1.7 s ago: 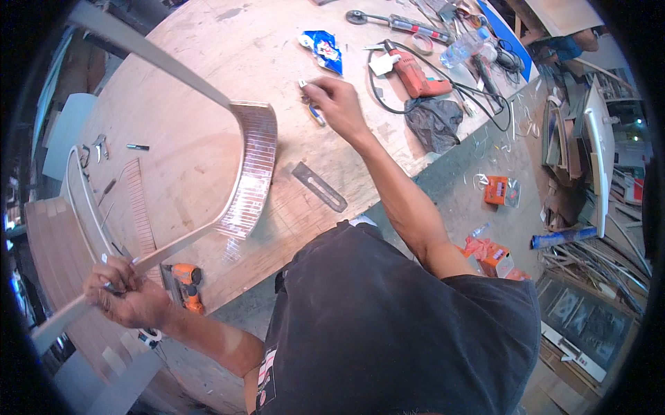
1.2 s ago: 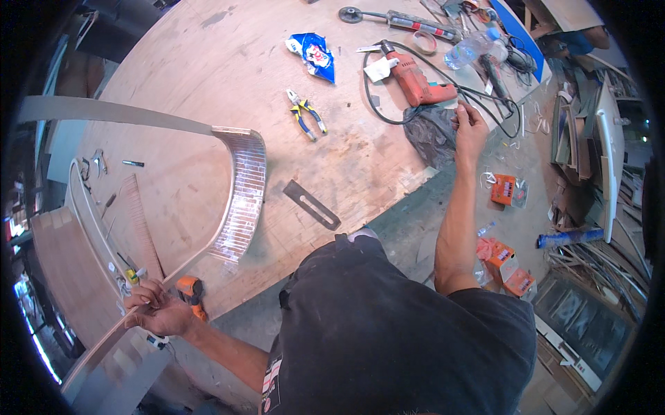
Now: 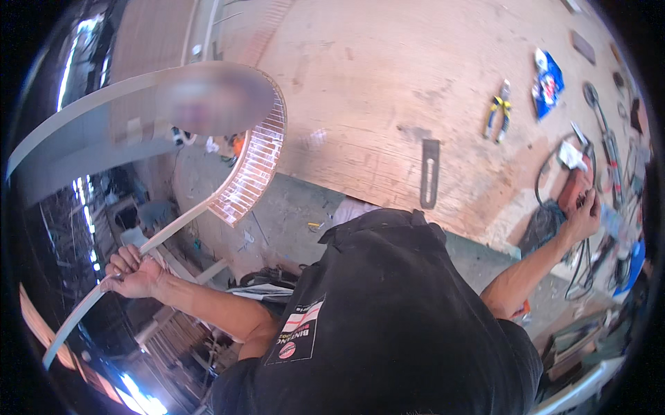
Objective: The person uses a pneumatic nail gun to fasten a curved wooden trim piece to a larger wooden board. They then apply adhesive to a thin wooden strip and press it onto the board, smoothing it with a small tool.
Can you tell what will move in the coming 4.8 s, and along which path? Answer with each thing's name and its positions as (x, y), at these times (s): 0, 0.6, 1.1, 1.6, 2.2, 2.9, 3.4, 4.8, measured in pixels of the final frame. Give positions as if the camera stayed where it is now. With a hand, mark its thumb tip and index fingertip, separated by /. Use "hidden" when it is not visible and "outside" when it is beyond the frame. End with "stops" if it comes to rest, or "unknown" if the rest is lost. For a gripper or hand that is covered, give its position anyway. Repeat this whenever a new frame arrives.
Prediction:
oval bentwood frame with curved slotted panel: (257, 161) (237, 160) (205, 160) (219, 161) (209, 149) (185, 143) (145, 185) (112, 204)
small blue glue spreader: hidden (240, 57) (240, 57) (260, 37) (259, 35) (225, 16) (201, 89) (164, 123)
left hand: (98, 288)/(121, 274) (143, 247)/(158, 240) (148, 241)/(158, 232) (154, 232)/(166, 229) (147, 222)/(159, 217) (141, 219)/(153, 210) (117, 227)/(127, 224) (94, 187)/(105, 186)
right hand: (595, 191)/(595, 187) (503, 78)/(507, 73) (268, 44)/(273, 30) (279, 40)/(278, 22) (276, 36)/(276, 22) (248, 2)/outside (243, 55)/(252, 51) (195, 114)/(185, 108)

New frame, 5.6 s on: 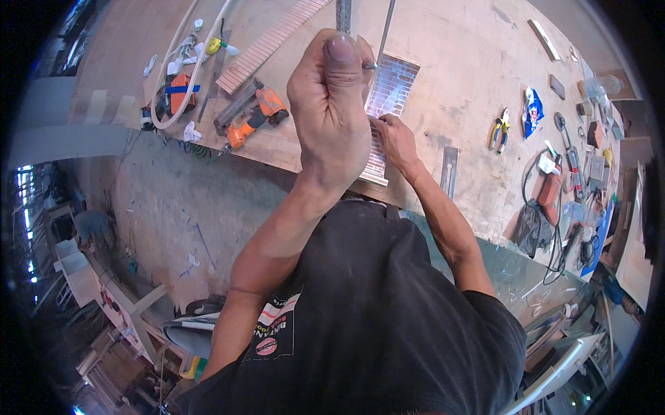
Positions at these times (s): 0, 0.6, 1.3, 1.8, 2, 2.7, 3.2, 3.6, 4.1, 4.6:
oval bentwood frame with curved slotted panel: (382, 109) (391, 125) (399, 113) (405, 106) (407, 105) (411, 114) (414, 128) (425, 123) (437, 131) (435, 136)
small blue glue spreader: (374, 120) (366, 159) (408, 71) (406, 73) (401, 82) (387, 139) (395, 88) (381, 146) (368, 177) (367, 185)
left hand: (337, 38)/(365, 76) (330, 83)/(364, 97) (367, 27)/(387, 62) (374, 18)/(401, 53) (376, 9)/(398, 55) (363, 9)/(402, 55) (368, 13)/(403, 56) (357, 73)/(380, 92) (311, 189)/(338, 150) (310, 221)/(335, 166)
right hand: (381, 130)/(373, 121) (373, 161)/(364, 156) (420, 83)/(413, 70) (417, 88)/(410, 74) (414, 96)/(407, 81) (399, 145)/(393, 138) (405, 102)/(398, 91) (392, 151)/(385, 145) (380, 182)/(373, 174) (379, 189)/(370, 183)

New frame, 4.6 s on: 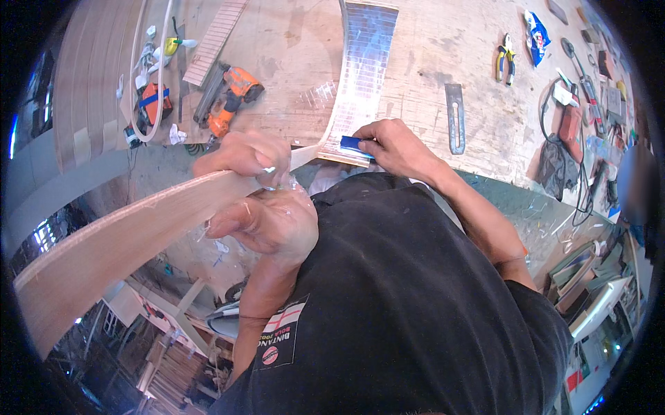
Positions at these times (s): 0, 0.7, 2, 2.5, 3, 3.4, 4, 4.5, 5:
small blue glue spreader: (352, 143) (352, 122) (339, 142) (350, 125) (359, 90) (352, 91) (367, 98) (378, 82) (376, 106)
left hand: (205, 235)/(252, 155) (206, 245)/(256, 162) (226, 251)/(266, 166) (223, 248)/(264, 163) (222, 249)/(266, 166) (223, 250)/(268, 169) (230, 251)/(270, 169) (230, 253)/(268, 169) (232, 252)/(275, 179)
right hand: (366, 145)/(357, 140) (361, 123)/(356, 118) (352, 142)/(346, 137) (364, 125)/(356, 121) (370, 90)/(366, 85) (360, 93)/(356, 88) (376, 103)/(372, 97) (389, 85)/(383, 79) (388, 108)/(382, 104)

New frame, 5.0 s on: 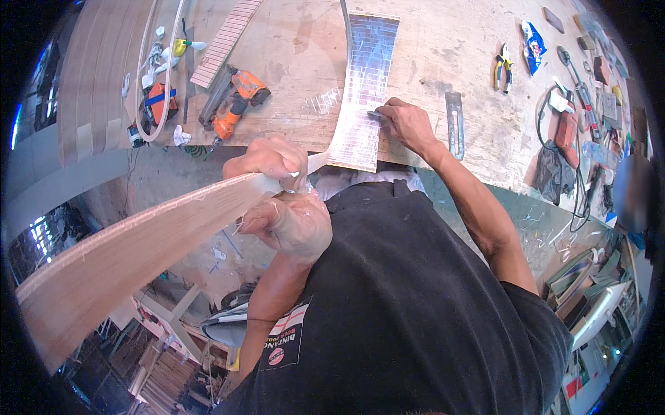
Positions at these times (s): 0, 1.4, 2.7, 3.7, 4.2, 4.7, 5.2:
oval bentwood frame with curved slotted panel: (364, 90) (368, 84) (367, 67) (367, 73) (365, 67) (362, 62) (362, 69)
small blue glue spreader: (375, 114) (366, 31) (357, 125) (378, 25) (378, 47) (366, 94) (353, 131)
left hand: (238, 226)/(281, 166) (229, 164)/(278, 116) (229, 165)/(281, 119) (231, 146)/(281, 105) (230, 140)/(285, 100) (235, 141)/(279, 97) (218, 142)/(288, 108)
right hand: (387, 116)/(381, 112) (376, 41)/(368, 32) (368, 128)/(359, 121) (396, 45)/(381, 30) (392, 67)/(379, 51) (376, 98)/(369, 92) (363, 134)/(357, 128)

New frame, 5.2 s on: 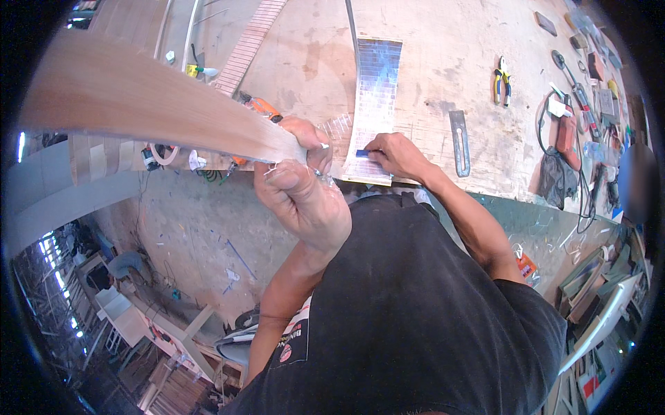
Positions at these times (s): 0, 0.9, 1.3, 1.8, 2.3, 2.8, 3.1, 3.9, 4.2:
oval bentwood frame with curved slotted panel: (374, 110) (411, 118) (429, 126) (417, 147) (434, 173) (447, 119) (452, 98) outside outside
small blue glue spreader: (364, 154) (402, 164) (397, 171) (422, 183) (502, 149) (473, 124) (460, 109) (596, 201) (586, 296)
left hand: (261, 174)/(311, 142) (233, 184)/(290, 148) (247, 176)/(302, 138) (249, 163)/(299, 130) unknown
right hand: (373, 156)/(367, 150) (407, 164)/(401, 162) (400, 171)/(394, 167) (431, 186)/(423, 175) (508, 156)/(507, 149) (480, 128)/(477, 122) (466, 113)/(462, 110) (594, 207)/(593, 197) (581, 295)/(586, 286)

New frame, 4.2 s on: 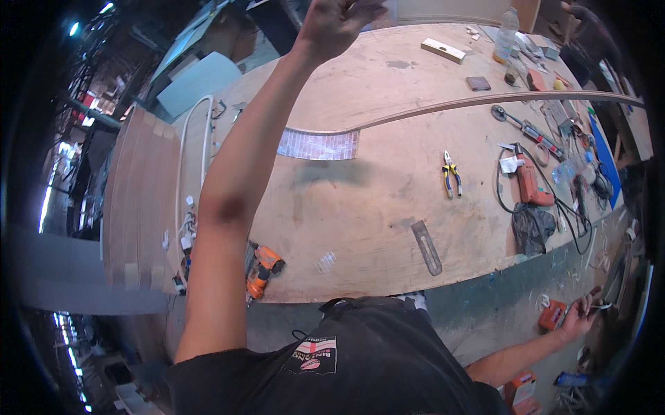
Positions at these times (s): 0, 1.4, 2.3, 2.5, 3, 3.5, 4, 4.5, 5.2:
oval bentwood frame with curved slotted panel: (317, 145) (444, 253) (409, 265) (400, 245) (382, 181) (376, 176) (376, 169) stops
small blue glue spreader: (603, 305) hidden (458, 410) (453, 398) (426, 311) (416, 295) (418, 308) (457, 333) (525, 312)
flat slotted wooden strip: (253, 205) (253, 205) (253, 205) (253, 205) (253, 205) (253, 205) (251, 190) (253, 176) (441, 264)
left hand: (383, 8)/(379, 12) (383, 210)/(383, 206) (363, 283)/(370, 279) (364, 265)/(369, 256) (340, 234)/(343, 225) (292, 212)/(278, 200) (268, 197)/(250, 186) (261, 183)/(240, 172) (396, 276)/(375, 258)
right hand: (597, 308)/(599, 297) outside (456, 411)/(456, 407) (452, 401)/(452, 397) (427, 315)/(425, 300) (418, 297)/(417, 285) (420, 311)/(421, 301) (459, 337)/(461, 325) (529, 313)/(527, 304)

